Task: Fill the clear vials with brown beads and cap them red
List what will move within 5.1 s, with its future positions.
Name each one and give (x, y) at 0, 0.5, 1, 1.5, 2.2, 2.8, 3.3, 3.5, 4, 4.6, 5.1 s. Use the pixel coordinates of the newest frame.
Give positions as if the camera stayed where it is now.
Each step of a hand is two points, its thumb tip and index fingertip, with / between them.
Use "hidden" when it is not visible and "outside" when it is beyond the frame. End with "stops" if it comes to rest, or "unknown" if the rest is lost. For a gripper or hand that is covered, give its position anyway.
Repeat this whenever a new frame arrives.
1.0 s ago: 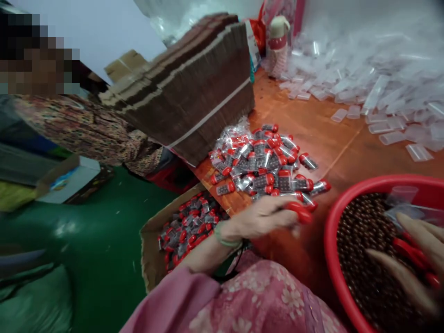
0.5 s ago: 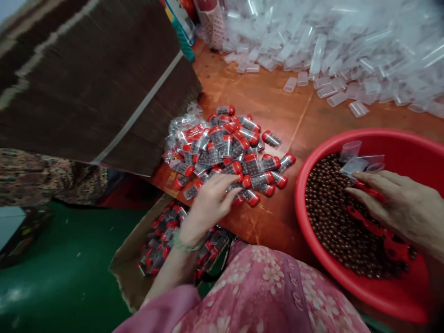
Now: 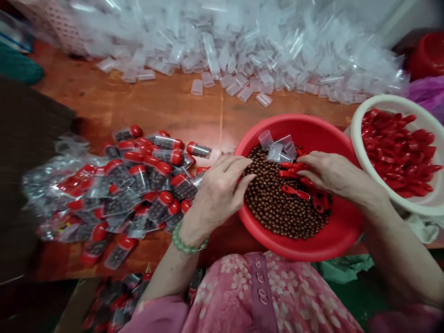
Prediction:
clear plastic vial: hidden hidden hidden hidden hidden (272, 180) (271, 178) (271, 181) (266, 179) (278, 173) (272, 169)
left hand: (253, 175)/(253, 164) (276, 167)/(279, 164) (271, 152)/(286, 149) (283, 159)/(296, 144) (274, 160)/(285, 152) (262, 144)/(273, 138) (262, 143)/(272, 136) (263, 144)/(272, 136) (261, 145)/(272, 135) (280, 180)/(292, 164) (278, 175)/(289, 162)
right hand: (297, 173)/(293, 168) (289, 172)/(291, 170) (304, 190)/(301, 189) (298, 161)/(289, 148) (295, 197)/(296, 205) (265, 186)/(264, 182) (271, 180)/(270, 176) (275, 184)/(271, 182) (263, 183)/(258, 181) (281, 179)/(269, 167) (286, 170)/(277, 164)

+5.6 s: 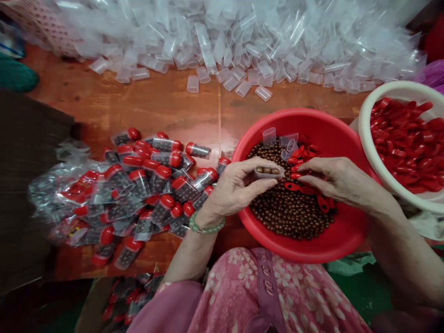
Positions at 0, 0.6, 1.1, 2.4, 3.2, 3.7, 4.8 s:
red vial cap: (296, 173) (296, 170) (286, 163) (280, 166) (274, 172) (272, 171) (275, 161)
left hand: (280, 183)/(284, 175) (290, 178)/(291, 171) (288, 178)/(289, 177) (290, 182)/(289, 176) (280, 187)/(272, 188) (282, 187)/(275, 180) (282, 173)/(284, 175)
right hand: (299, 179)/(293, 173) (295, 176)/(289, 170) (294, 168)/(286, 156) (288, 175)/(279, 166) (282, 183)/(269, 173) (284, 185)/(270, 173) (269, 192)/(269, 148)

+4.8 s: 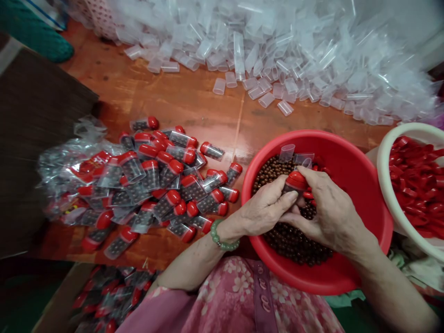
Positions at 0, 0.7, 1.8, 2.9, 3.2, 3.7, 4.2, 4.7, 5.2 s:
clear plastic vial: (291, 191) (293, 197) (307, 203) hidden hidden hidden hidden hidden hidden
red vial cap: (296, 180) (297, 187) (312, 189) hidden hidden hidden hidden hidden hidden
clear plastic vial: hidden hidden hidden hidden hidden (301, 170) (302, 169) (297, 173) (300, 184)
left hand: (304, 195)/(302, 197) (314, 203)/(313, 201) unknown
right hand: (282, 209)/(295, 167) (286, 203)/(292, 173) (294, 205)/(311, 175) (281, 192)/(278, 185) (287, 194)/(282, 185) (305, 175)/(305, 169) (296, 175)/(294, 172) (303, 174)/(294, 157) (297, 188)/(292, 175)

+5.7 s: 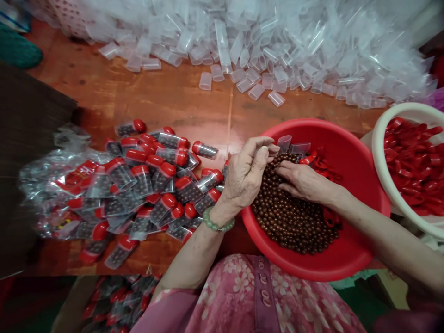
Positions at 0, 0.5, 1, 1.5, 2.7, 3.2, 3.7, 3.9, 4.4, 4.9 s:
clear plastic vial: (282, 173) (282, 175) (291, 175) (290, 171) (284, 159) (280, 167) (283, 162) (281, 163) (284, 160) (284, 157)
left hand: (268, 146)/(275, 143) (274, 154)/(280, 144) (301, 191)/(306, 156) (298, 179)/(305, 168) (293, 179)/(295, 158) (297, 179)/(302, 167) (296, 172)/(302, 163) (295, 171)/(301, 162) (296, 170)/(299, 159) (294, 166)/(298, 155)
right hand: (280, 183)/(278, 181) (281, 188)/(274, 171) (294, 188)/(279, 179) (300, 179)/(295, 168) (305, 191)/(298, 153) (290, 212)/(283, 152) (286, 196)/(307, 129) (304, 182)/(318, 123) (324, 165)/(316, 166) (303, 166)/(305, 167)

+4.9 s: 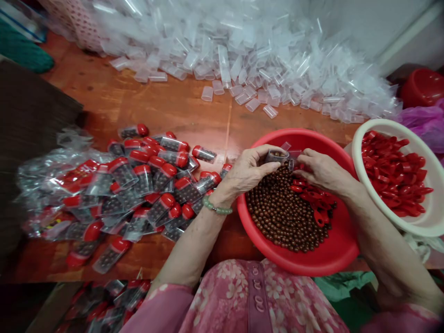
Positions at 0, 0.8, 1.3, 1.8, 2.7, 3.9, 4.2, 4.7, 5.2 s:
clear plastic vial: (276, 158) (272, 157) (268, 154) (269, 155) (276, 165) (273, 165) (275, 165) stops
red vial cap: hidden (295, 155) (296, 150) (297, 145) (284, 157) (279, 158) (280, 157) (277, 156) (276, 151)
left hand: (285, 166)/(288, 157) (285, 164)/(286, 161) (281, 159)/(282, 157) (283, 160)/(281, 158) (288, 172)/(292, 165) (282, 169)/(281, 174) (281, 165)/(280, 173) (282, 163)/(281, 169) (285, 158)/(277, 167)
right hand: (294, 170)/(295, 171) (294, 157)/(287, 149) (286, 171)/(273, 153) (296, 153)/(291, 140) (285, 161)/(284, 150) (282, 167)/(274, 161) (281, 165)/(276, 159) (274, 172)/(274, 153) (264, 180)/(276, 141)

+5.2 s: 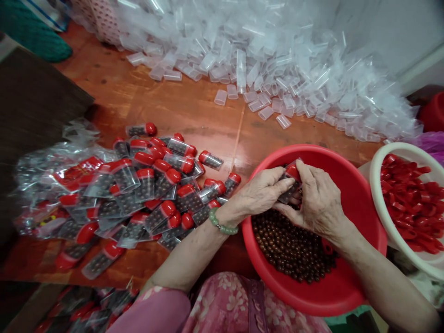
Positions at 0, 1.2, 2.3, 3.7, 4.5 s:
clear plastic vial: (291, 189) (294, 191) (191, 289) hidden hidden
red vial cap: (293, 171) (296, 175) (195, 271) hidden hidden
clear plastic vial: hidden hidden (307, 181) (307, 181) (285, 224)
left hand: (303, 182)/(292, 188) (302, 185)/(298, 189) (196, 288)/(203, 277) unknown
right hand: (274, 199)/(294, 161) (279, 198)/(293, 165) (306, 176)/(303, 171) (302, 179)/(299, 168) (275, 218)/(282, 221)

